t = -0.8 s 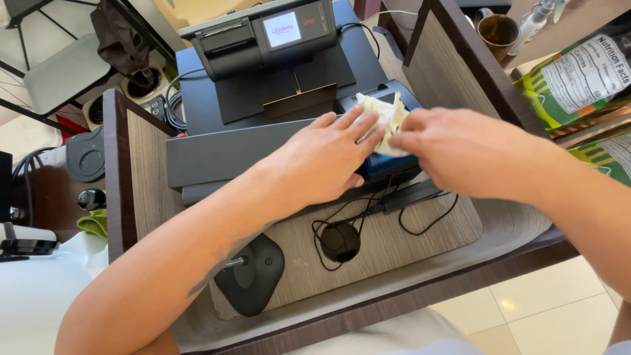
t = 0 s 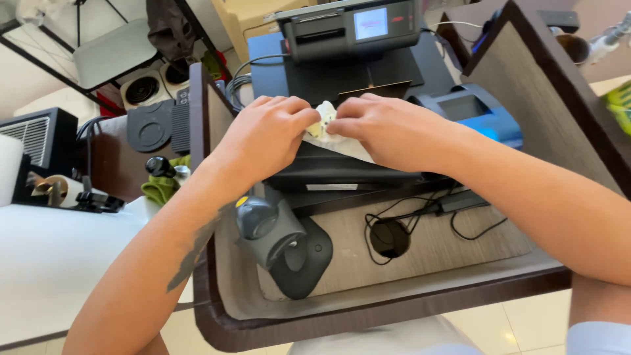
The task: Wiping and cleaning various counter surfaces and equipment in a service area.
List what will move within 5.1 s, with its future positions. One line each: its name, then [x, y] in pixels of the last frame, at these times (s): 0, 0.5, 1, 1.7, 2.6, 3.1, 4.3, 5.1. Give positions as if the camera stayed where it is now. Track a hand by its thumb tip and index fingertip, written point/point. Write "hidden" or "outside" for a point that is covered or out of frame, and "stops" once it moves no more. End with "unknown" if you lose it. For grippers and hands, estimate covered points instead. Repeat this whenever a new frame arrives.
white and yellow cleaning cloth: [324, 122] [290, 99] [389, 123] [289, 152] [311, 151] [325, 149] [230, 179] [177, 216]
left hand: [301, 131]/[307, 124] [269, 109]/[274, 98] [361, 135]/[374, 128] [265, 170]/[267, 169] [284, 169]/[288, 169] [300, 162]/[301, 164] [203, 188]/[214, 174] [159, 237]/[159, 220]
right hand: [359, 131]/[339, 134] [329, 107]/[300, 102] [436, 149]/[394, 133] [310, 176]/[295, 167] [350, 173]/[323, 168] [363, 172]/[333, 166] [278, 189]/[239, 186] [233, 213]/[184, 223]

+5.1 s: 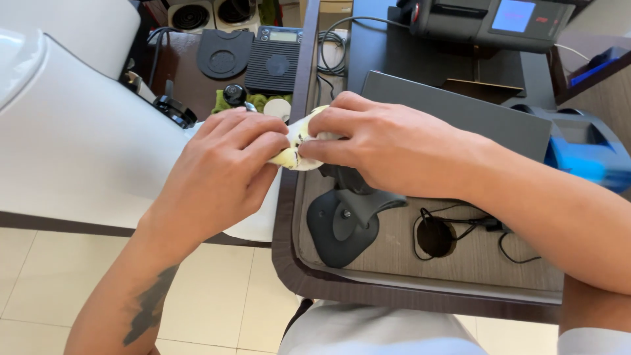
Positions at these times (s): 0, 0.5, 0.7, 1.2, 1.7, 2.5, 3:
white and yellow cleaning cloth: [300, 145] [300, 122] [306, 89] [313, 41] [300, 140] [307, 44] [293, 127]
left hand: [272, 160]/[284, 143] [286, 143]/[295, 126] [292, 114]/[304, 93] [300, 64]/[308, 42] [287, 163]/[300, 144] [288, 72]/[301, 46] [272, 162]/[286, 132]
right hand: [354, 159]/[306, 154] [345, 106]/[315, 128] [348, 82]/[320, 97] [345, 45]/[319, 49] [346, 146]/[321, 157] [344, 45]/[305, 51] [348, 135]/[298, 131]

